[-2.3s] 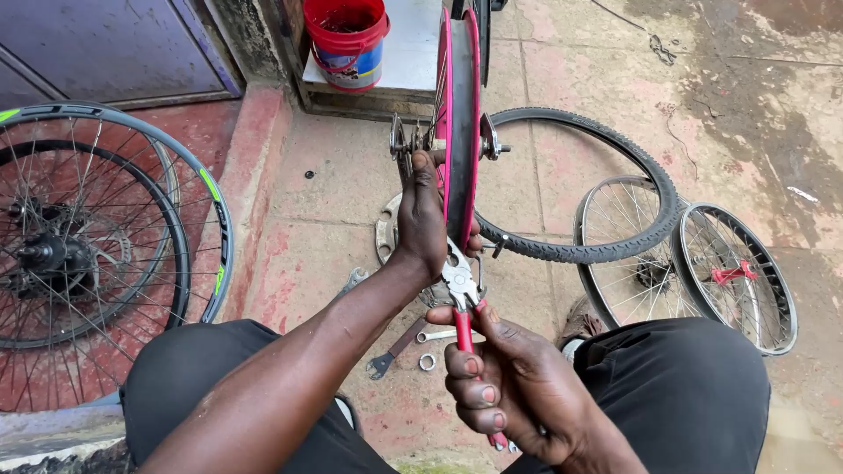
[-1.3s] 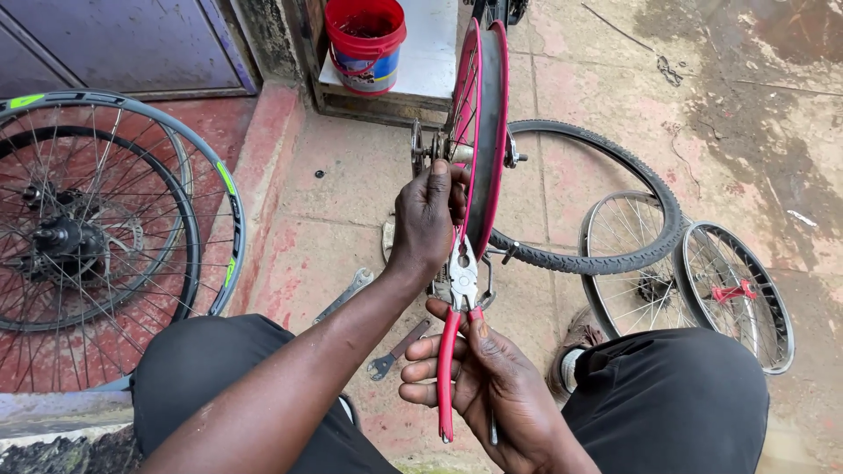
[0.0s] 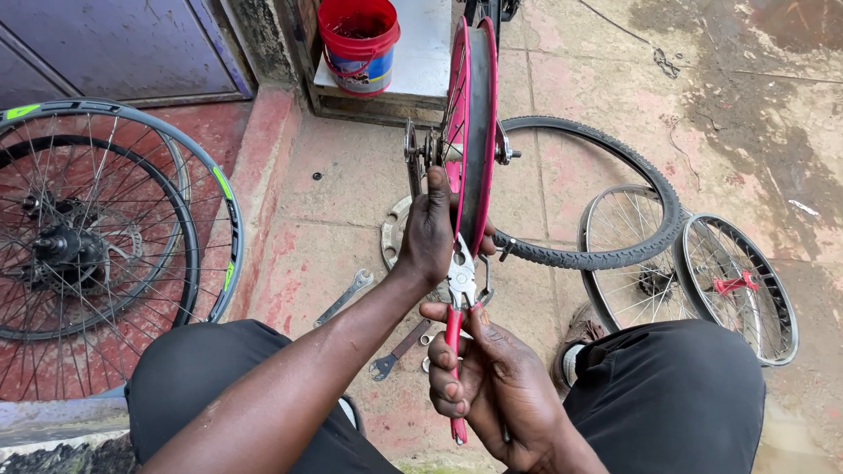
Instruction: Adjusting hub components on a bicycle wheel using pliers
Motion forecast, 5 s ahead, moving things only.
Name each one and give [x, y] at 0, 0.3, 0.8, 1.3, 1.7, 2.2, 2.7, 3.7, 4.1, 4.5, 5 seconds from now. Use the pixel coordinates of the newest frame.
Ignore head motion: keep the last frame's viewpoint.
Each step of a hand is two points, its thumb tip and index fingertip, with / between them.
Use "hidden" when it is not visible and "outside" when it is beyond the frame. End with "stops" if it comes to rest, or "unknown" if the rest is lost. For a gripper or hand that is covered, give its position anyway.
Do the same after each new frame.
red-handled pliers: [460, 313] [470, 311] [480, 310] [458, 313] [459, 314] [479, 313] [471, 316] [460, 299] [457, 302] [453, 298] [467, 303]
left hand: [432, 170]/[490, 233] [433, 169]/[493, 233] [435, 173]/[491, 229] [435, 161]/[491, 212] [424, 175]/[489, 217] [439, 175]/[493, 220] [445, 157]/[461, 156] [433, 165]/[470, 180] [439, 165]/[494, 221] [438, 167]/[492, 231] [453, 171]/[492, 239]
right hand: [476, 308]/[422, 309] [487, 303]/[438, 312] [498, 304]/[444, 312] [475, 316]/[421, 306] [471, 309]/[423, 310] [492, 299]/[449, 315] [489, 316]/[433, 311] [477, 295]/[419, 292] [474, 294]/[418, 298] [472, 291]/[410, 291] [482, 298]/[425, 308]

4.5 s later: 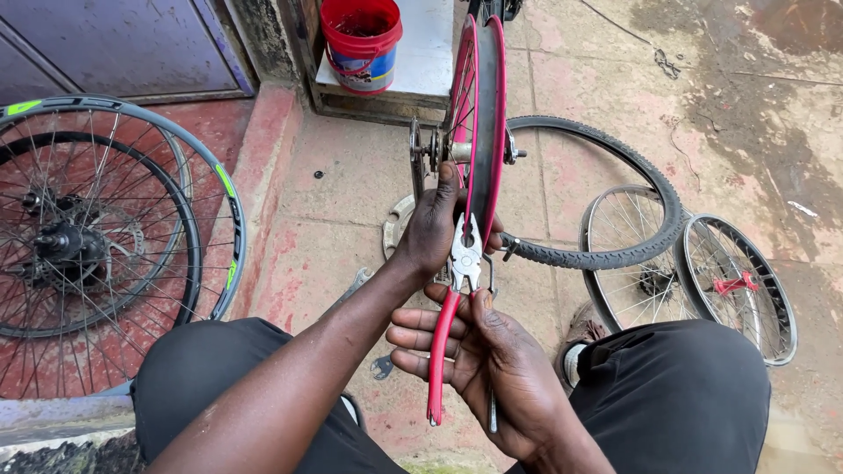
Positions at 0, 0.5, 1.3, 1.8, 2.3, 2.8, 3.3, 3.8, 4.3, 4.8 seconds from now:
red-handled pliers: [461, 296] [475, 301] [492, 307] [474, 318] [471, 315] [476, 311] [489, 308] [499, 305] [566, 336] [581, 270]
left hand: [445, 165]/[499, 230] [460, 170]/[498, 237] [455, 181]/[495, 235] [447, 184]/[498, 237] [443, 183]/[497, 238] [443, 183]/[497, 233] [444, 183]/[493, 219] [458, 175]/[501, 230] [467, 224]/[468, 213] [419, 212]/[428, 209]
right hand: [481, 290]/[417, 289] [490, 297]/[432, 307] [506, 294]/[450, 310] [490, 309]/[433, 325] [484, 310]/[430, 319] [488, 305]/[434, 312] [502, 295]/[450, 312] [517, 291]/[456, 314] [580, 333]/[524, 325] [592, 261]/[550, 256]

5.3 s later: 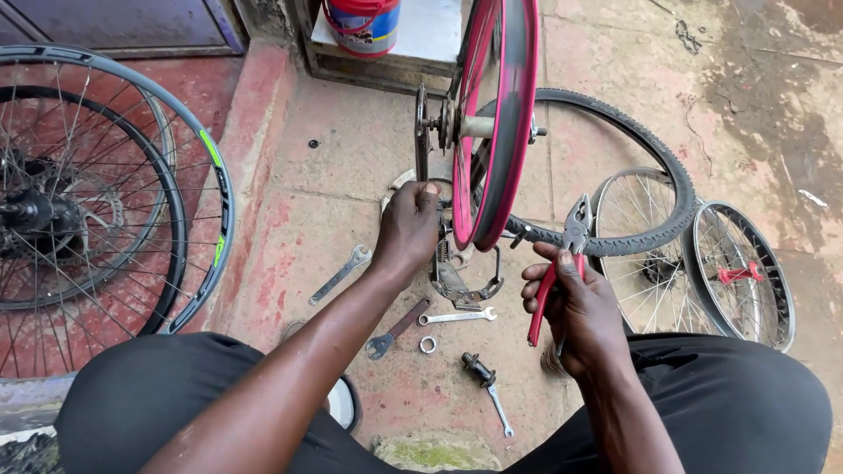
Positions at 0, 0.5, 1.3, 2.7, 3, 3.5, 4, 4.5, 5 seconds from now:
red-handled pliers: [565, 261] [551, 258] [552, 257] [552, 258] [551, 258] [549, 259] [547, 260] [554, 263] [552, 272]
left hand: [430, 190]/[442, 197] [444, 169]/[466, 193] [440, 165]/[451, 179] [453, 184]/[465, 202] [455, 197]/[465, 205] [444, 224]/[460, 230] [447, 229]/[456, 236] stops
right hand: [563, 252]/[539, 246] [543, 248]/[524, 245] [546, 248]/[526, 244] [546, 249]/[524, 246] [545, 249]/[524, 247] [543, 251]/[522, 248] [539, 251]/[520, 249] [549, 253]/[528, 251] [545, 263]/[525, 260]

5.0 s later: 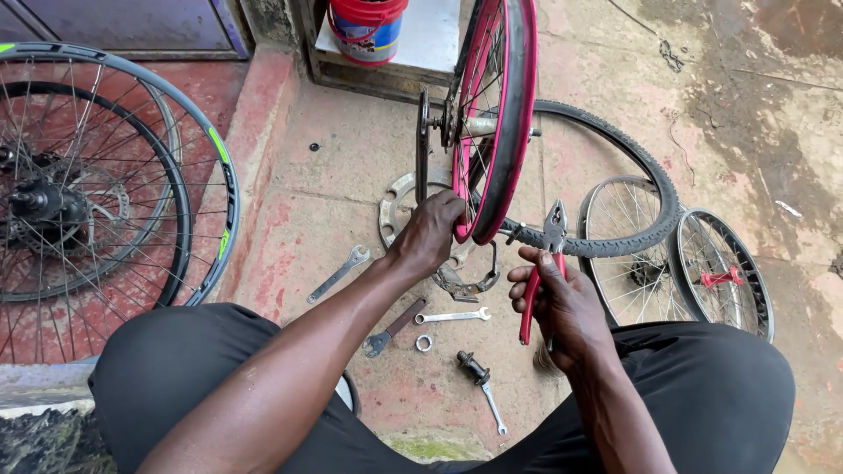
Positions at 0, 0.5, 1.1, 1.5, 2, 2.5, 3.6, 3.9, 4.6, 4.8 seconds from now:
red-handled pliers: [548, 261] [552, 267] [501, 320] [465, 293] [482, 272] [503, 263] [505, 264] [507, 260] [508, 265] [505, 269]
left hand: [453, 225]/[457, 231] [428, 233]/[460, 232] [474, 182]/[498, 156] [475, 146]/[498, 142] [483, 132]/[518, 146] [489, 147]/[527, 190] [462, 147]/[520, 208] [458, 148]/[519, 212] [488, 144]/[522, 215] [481, 187]/[490, 181]
right hand: [542, 252]/[523, 251] [555, 274]/[537, 254] [490, 337]/[464, 304] [471, 310]/[428, 285] [512, 292]/[456, 275] [553, 266]/[501, 257] [529, 272]/[457, 270] [528, 268]/[460, 271] [527, 272]/[463, 277] [529, 275]/[471, 283]

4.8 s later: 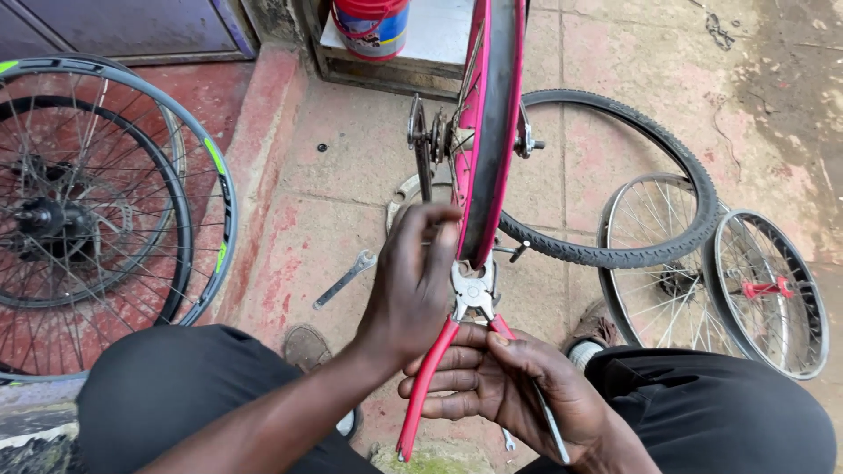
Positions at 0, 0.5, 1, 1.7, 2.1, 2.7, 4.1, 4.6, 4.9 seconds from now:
left hand: [446, 227]/[463, 216] [457, 319]/[459, 348] [457, 326]/[458, 353] [458, 333]/[437, 367] [458, 331]/[435, 367] [458, 334]/[434, 366] [444, 329]/[435, 263] [447, 323]/[448, 262] [452, 343]/[463, 361]
right hand: [496, 338]/[434, 339] [494, 329]/[465, 364] [491, 328]/[477, 362] [481, 330]/[506, 376] [482, 333]/[502, 375] [481, 334]/[504, 376] [483, 323]/[496, 375] stops

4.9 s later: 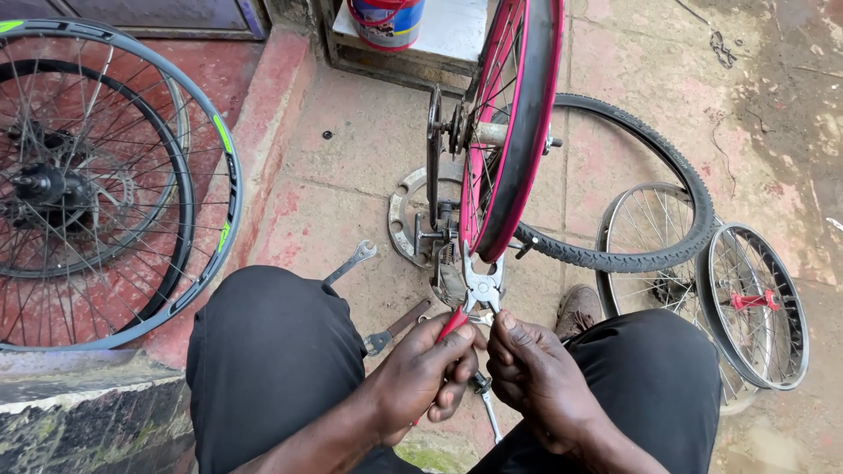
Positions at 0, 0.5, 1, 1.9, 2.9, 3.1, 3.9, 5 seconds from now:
left hand: [472, 327]/[481, 345] [471, 327]/[452, 361] [475, 324]/[461, 354] [425, 273]/[461, 248] [462, 319]/[467, 357] [466, 318]/[446, 358] [471, 318]/[463, 349] [413, 244]/[479, 236]
right hand: [504, 311]/[516, 360] [493, 329]/[514, 370] [492, 328]/[504, 355] [493, 314]/[518, 359] [499, 314]/[518, 364] [494, 314]/[514, 361] [495, 321]/[509, 355] [502, 304]/[520, 356]

